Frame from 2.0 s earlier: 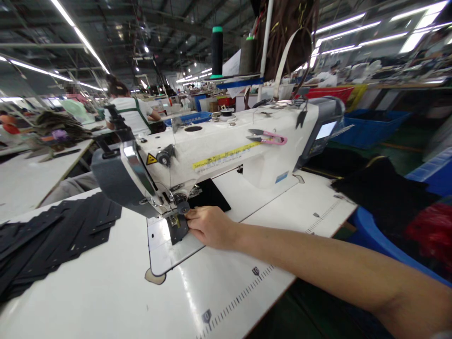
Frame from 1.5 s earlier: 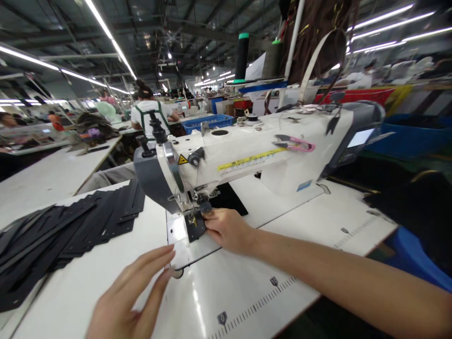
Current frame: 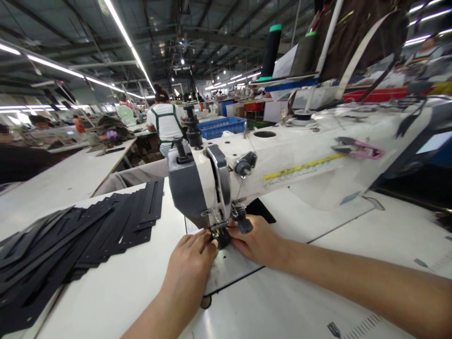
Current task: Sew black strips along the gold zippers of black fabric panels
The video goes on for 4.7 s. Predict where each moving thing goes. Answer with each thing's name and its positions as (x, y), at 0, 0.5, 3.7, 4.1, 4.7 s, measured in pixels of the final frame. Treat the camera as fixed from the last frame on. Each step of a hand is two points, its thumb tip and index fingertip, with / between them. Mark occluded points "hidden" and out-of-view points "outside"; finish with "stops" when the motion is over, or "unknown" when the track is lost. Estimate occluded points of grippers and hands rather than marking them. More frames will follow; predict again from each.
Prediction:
black fabric panel with gold zipper and black strip: (246, 215) (249, 216) (269, 245) (277, 264) (267, 269)
left hand: (215, 247)/(219, 246) (212, 248)/(217, 247) (302, 317)/(307, 280) (224, 267)/(230, 263) (214, 248)/(220, 249)

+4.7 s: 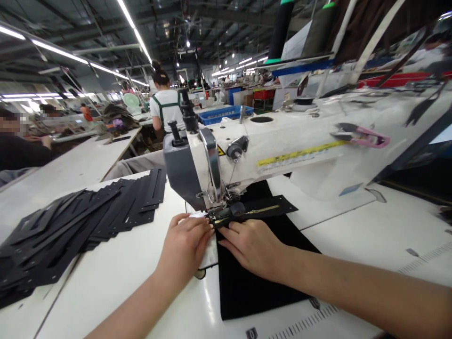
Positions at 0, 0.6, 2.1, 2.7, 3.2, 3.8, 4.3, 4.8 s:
black fabric panel with gold zipper and black strip: (258, 250) (258, 251) (257, 248) (252, 239) (251, 241) (237, 299) (253, 306) (269, 282)
left hand: (210, 229)/(215, 230) (209, 234)/(216, 233) (212, 225)/(214, 230) (208, 225)/(212, 229) (204, 227)/(212, 229) (207, 292)/(224, 276) (230, 253)/(229, 254) (215, 319)/(230, 328)
right hand: (223, 241)/(219, 233) (226, 232)/(218, 222) (224, 226)/(216, 221) (223, 222)/(214, 225) (227, 222)/(220, 215) (264, 289)/(258, 306) (263, 279)/(285, 289) unknown

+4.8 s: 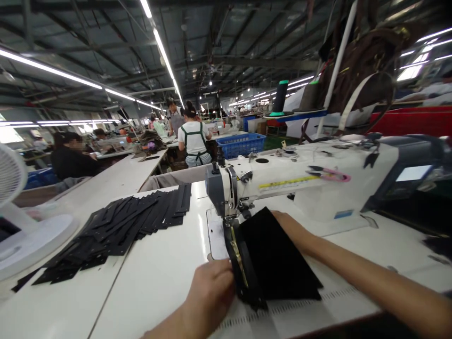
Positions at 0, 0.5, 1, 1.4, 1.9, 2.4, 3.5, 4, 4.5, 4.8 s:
black fabric panel with gold zipper and black strip: (265, 259) (270, 262) (269, 263) (267, 264) (264, 268) (268, 273) (258, 260) (256, 253) (252, 241) (251, 235)
left hand: (231, 275)/(239, 284) (229, 251)/(238, 245) (227, 256)/(237, 245) (229, 253)/(234, 243) (227, 253)/(235, 237) (228, 253)/(235, 238) (227, 255)/(237, 246) (227, 250)/(236, 243) (227, 240)/(234, 235) (225, 238)/(231, 236)

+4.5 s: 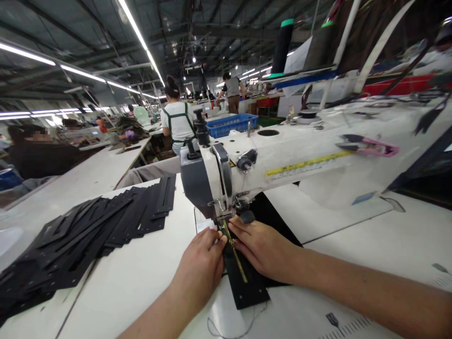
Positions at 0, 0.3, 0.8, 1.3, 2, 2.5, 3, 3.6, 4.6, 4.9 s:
black fabric panel with gold zipper and black strip: (256, 247) (253, 238) (251, 234) (256, 236) (258, 224) (259, 229) (258, 228) (258, 217) (251, 214) (252, 214)
left hand: (221, 250)/(231, 240) (219, 246)/(227, 241) (221, 261)/(235, 251) (222, 282)/(235, 260) (219, 258)/(232, 258) (221, 266)/(235, 261) (228, 263)/(236, 258) (226, 239)/(231, 240) (220, 239)/(226, 236) (221, 236)/(225, 236)
right hand: (236, 242)/(225, 230) (233, 231)/(225, 229) (229, 223)/(232, 223) (250, 275)/(232, 257) (248, 290)/(250, 304) (249, 276)/(235, 252) (248, 262)/(233, 255) (238, 241)/(226, 238) (234, 229)/(223, 230) (235, 229)/(224, 231)

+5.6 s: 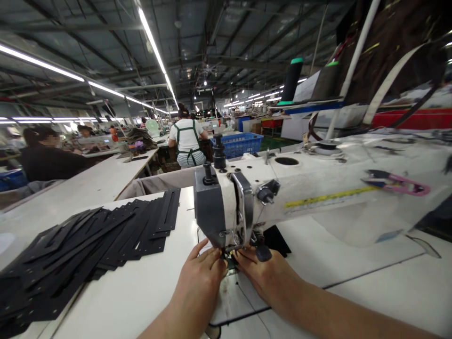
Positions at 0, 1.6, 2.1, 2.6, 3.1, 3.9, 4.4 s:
black fabric panel with gold zipper and black strip: (268, 241) (298, 286) (301, 304) (293, 301) (287, 300) (280, 293) (281, 291)
left hand: (226, 263)/(229, 267) outside/(300, 335) outside/(315, 337) (228, 279)/(232, 272) (229, 276)/(235, 275) (226, 264)/(231, 265) (226, 262)/(231, 265)

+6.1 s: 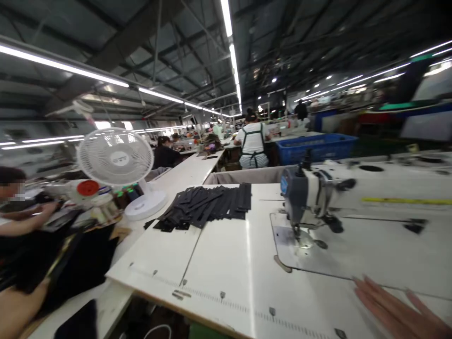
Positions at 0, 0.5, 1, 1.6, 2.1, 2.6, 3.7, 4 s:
black fabric panel with gold zipper: hidden hidden hidden (443, 335) (382, 327) (393, 316) (375, 295) (375, 302)

